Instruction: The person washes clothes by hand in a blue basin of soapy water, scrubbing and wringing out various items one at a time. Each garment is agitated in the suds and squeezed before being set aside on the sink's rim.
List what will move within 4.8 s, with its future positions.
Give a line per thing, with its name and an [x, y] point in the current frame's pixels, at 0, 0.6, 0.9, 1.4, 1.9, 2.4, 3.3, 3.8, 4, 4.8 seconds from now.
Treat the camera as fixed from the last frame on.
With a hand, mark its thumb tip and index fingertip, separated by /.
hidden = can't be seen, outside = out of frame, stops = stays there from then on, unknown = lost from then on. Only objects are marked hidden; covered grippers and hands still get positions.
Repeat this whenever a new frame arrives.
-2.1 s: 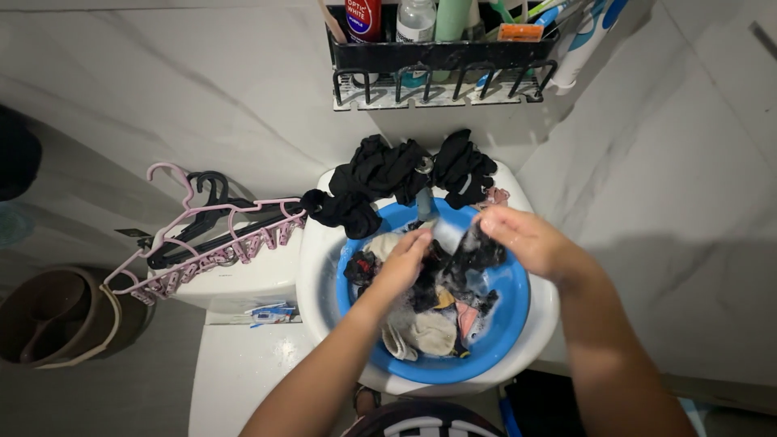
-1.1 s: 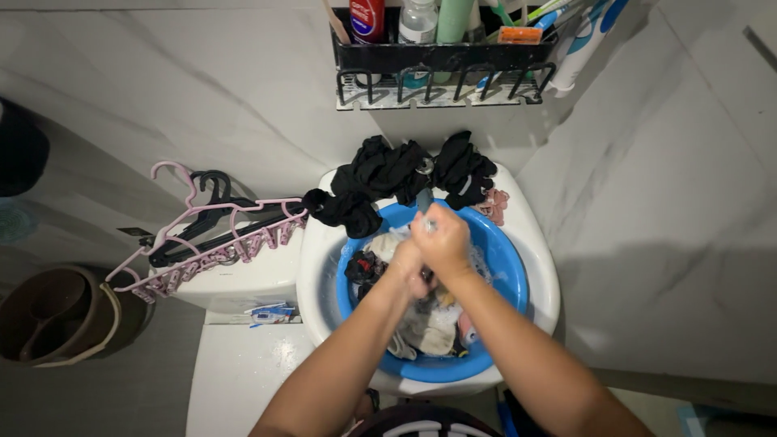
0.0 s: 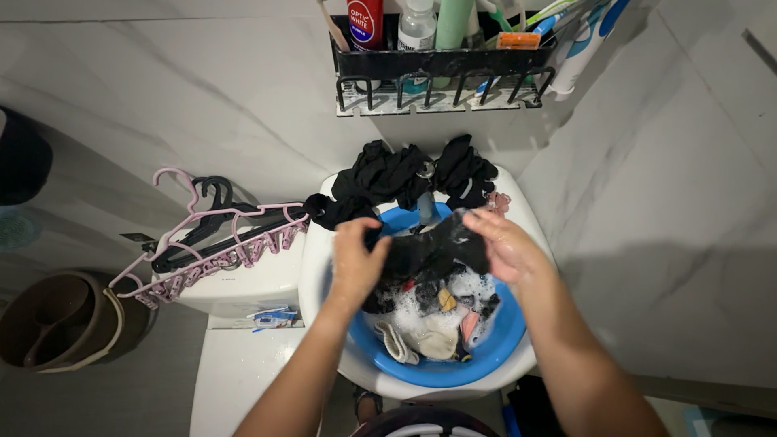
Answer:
black garment with reddish print: [427, 251] [431, 251] [427, 252] [424, 253] [423, 257] [413, 265] [417, 264] [418, 266] [420, 266] [429, 265]
left hand: [389, 241]/[378, 226] [434, 265]/[423, 245] [441, 264]/[429, 254] [391, 242]/[408, 241] [407, 262]/[404, 239] [402, 268]/[410, 251] [406, 272]/[419, 256] [402, 267]/[410, 254] [407, 273]/[417, 257] [406, 242]/[423, 248]
right hand: [469, 216]/[459, 218] [436, 245]/[425, 235] [429, 244]/[430, 242] [453, 229]/[435, 236] [446, 256]/[438, 230] [427, 273]/[428, 244] [427, 259]/[419, 246] [436, 248]/[425, 242] [425, 268]/[427, 259] [449, 263]/[422, 260]

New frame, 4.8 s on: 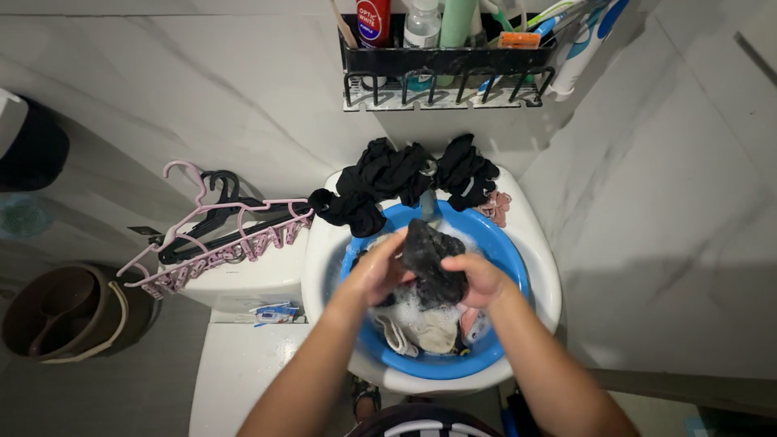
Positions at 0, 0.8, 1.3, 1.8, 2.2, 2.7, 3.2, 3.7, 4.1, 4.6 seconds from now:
black garment with reddish print: [431, 261] [428, 246] [420, 252] [397, 274] [396, 266] [428, 265] [412, 250] [393, 265] [396, 255] [395, 246]
left hand: [409, 238]/[425, 244] [350, 217]/[376, 224] [405, 240]/[429, 245] [383, 258]/[400, 262] [396, 252]/[411, 252] [420, 238]/[441, 250] [409, 238]/[421, 247] [410, 236]/[422, 235] [405, 221]/[423, 224] [410, 220]/[424, 225]
right hand: [450, 259]/[424, 255] [496, 237]/[487, 225] [400, 239]/[421, 249] [387, 261]/[400, 266] [383, 255]/[401, 259] [406, 232]/[423, 240] [397, 239]/[415, 248] [414, 208]/[431, 219] [382, 243]/[397, 249] [379, 236]/[397, 233]

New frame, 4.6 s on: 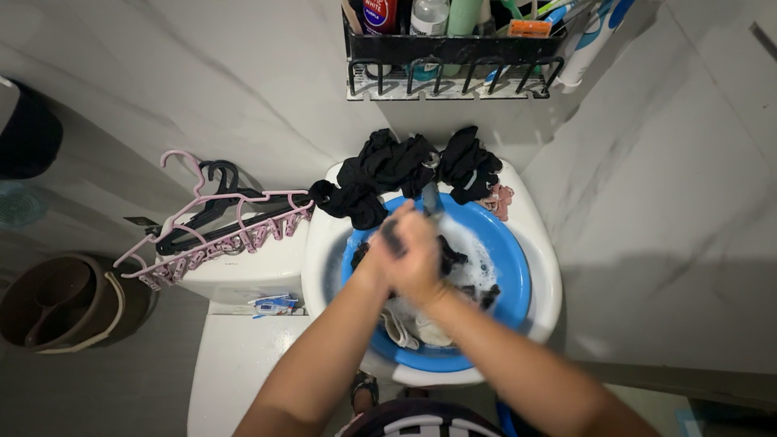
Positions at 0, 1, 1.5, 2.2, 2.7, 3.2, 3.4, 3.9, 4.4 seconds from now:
black garment with reddish print: [393, 240] [396, 250] [408, 274] [422, 275] [428, 225] [439, 240] [447, 243] [467, 219] [453, 262]
left hand: [408, 214]/[422, 219] [405, 229]/[416, 233] [377, 258]/[369, 244] [418, 297]/[400, 246] [405, 241]/[398, 216] [438, 240]/[436, 224] [434, 214]/[450, 218] [488, 228]/[493, 216] [475, 311]/[478, 307]
right hand: [377, 231]/[395, 228] [381, 241]/[399, 244] [422, 262]/[436, 248] [418, 270]/[439, 248] [434, 221]/[434, 207] [437, 233]/[457, 214] [432, 243]/[442, 212] [455, 194]/[442, 189] [424, 261]/[418, 261]

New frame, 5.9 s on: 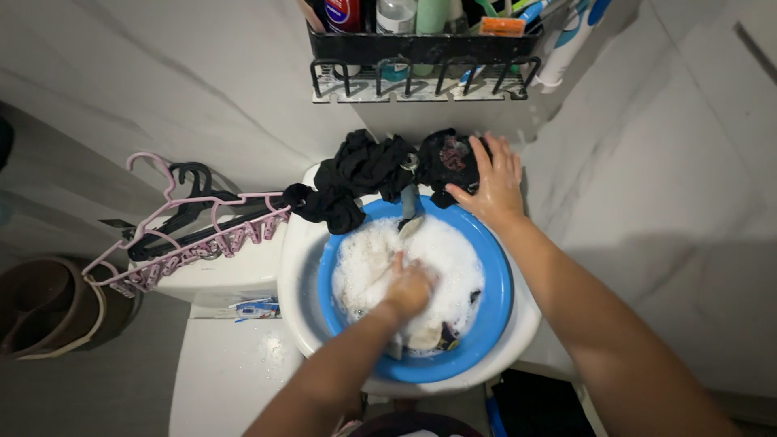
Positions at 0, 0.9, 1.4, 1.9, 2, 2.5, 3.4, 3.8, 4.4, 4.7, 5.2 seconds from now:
white sock with black swoosh: [369, 269] [419, 247] [400, 248] [408, 289] [409, 288] [366, 326] stops
black sock: hidden hidden hidden hidden hidden [386, 273] [402, 265] [382, 265] [355, 269] stops
dark sock with yellow patches: [406, 333] [406, 333] [406, 333] [406, 333] [406, 333] [406, 333] [406, 333] [420, 300] [433, 271] [416, 281] [392, 268]
pink garment: [450, 301] [450, 301] [450, 301] [450, 301] [450, 301] [450, 301] [450, 301] [446, 290] [407, 296] [404, 277] [401, 251]
left hand: [429, 288]/[431, 280] [422, 297]/[416, 256] [383, 233]/[419, 234] [391, 267]/[384, 259] [392, 277]/[383, 263] [411, 237]/[429, 234] [400, 242]/[398, 235] [390, 266]/[394, 243] [403, 250]/[401, 252] [428, 292]/[418, 240] [374, 259]/[374, 246]
right hand: [451, 188]/[473, 142] [445, 235]/[444, 228] [432, 218]/[426, 211] [439, 269]/[450, 253] [441, 262]/[450, 253] [423, 197]/[416, 200] [428, 233]/[431, 234] [445, 313]/[445, 295] [449, 239]/[443, 235] [422, 254]/[419, 253] [416, 276]/[418, 265]

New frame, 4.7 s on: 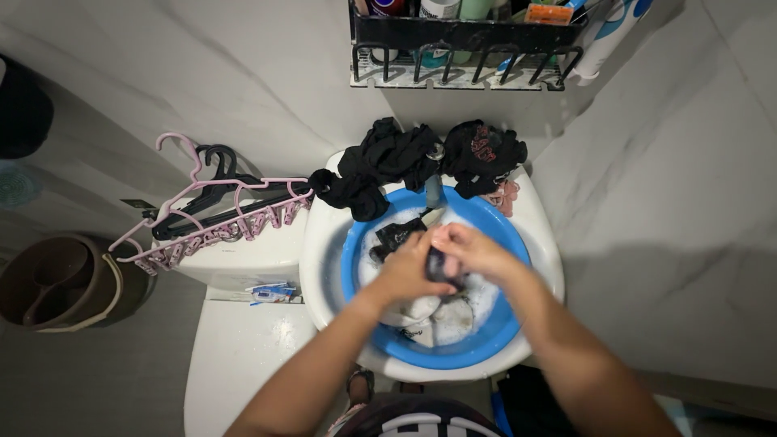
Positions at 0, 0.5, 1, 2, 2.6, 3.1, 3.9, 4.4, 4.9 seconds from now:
dark sock with yellow patches: [442, 266] [410, 255] [444, 247] hidden [412, 228] [412, 228] [412, 228] hidden hidden
pink garment: [420, 265] [416, 240] [435, 274] [420, 262] [421, 255] [411, 249] [431, 245] [409, 235] [426, 221]
left hand: [446, 280]/[436, 228] [389, 247]/[389, 235] [419, 251]/[412, 239] [392, 251]/[401, 229] [404, 253]/[408, 232] [414, 277]/[419, 256] [404, 251]/[404, 246] [389, 204]/[423, 204] [423, 223]/[432, 232]
right hand: [440, 243]/[436, 242] [430, 266]/[432, 255] [472, 234]/[473, 235] [421, 241]/[417, 229] [451, 254]/[454, 241] [452, 257]/[452, 247] [409, 242]/[406, 232] [425, 212]/[418, 205] [414, 218]/[428, 208]

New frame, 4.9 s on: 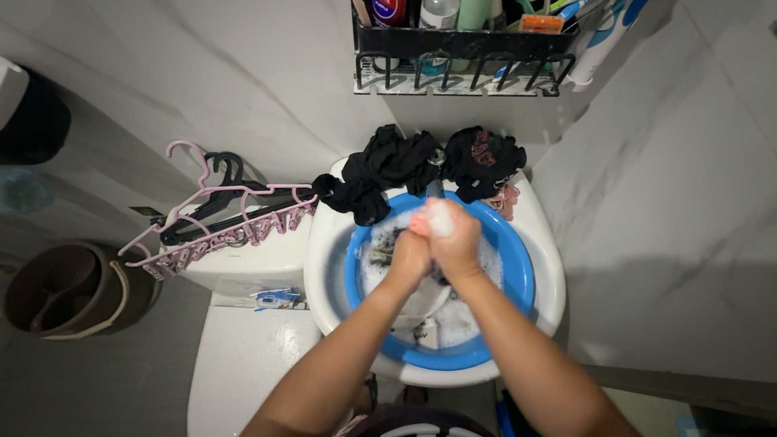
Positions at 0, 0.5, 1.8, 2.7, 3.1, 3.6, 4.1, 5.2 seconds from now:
pink garment: [427, 223] [425, 258] [410, 255] [436, 268] [424, 253] [425, 257] [441, 236] [443, 232]
left hand: [424, 226]/[433, 234] [409, 259]/[406, 238] [419, 247]/[429, 249] [429, 232]/[437, 254] [413, 269]/[410, 239] [416, 275]/[409, 236] [437, 237]/[425, 212] [453, 268]/[466, 260]
right hand: [416, 219]/[429, 209] [435, 245]/[455, 229] [386, 252]/[397, 253] [452, 212]/[454, 220] [430, 260]/[442, 242] [433, 254]/[446, 241] [456, 221]/[436, 220] [447, 214]/[439, 214]

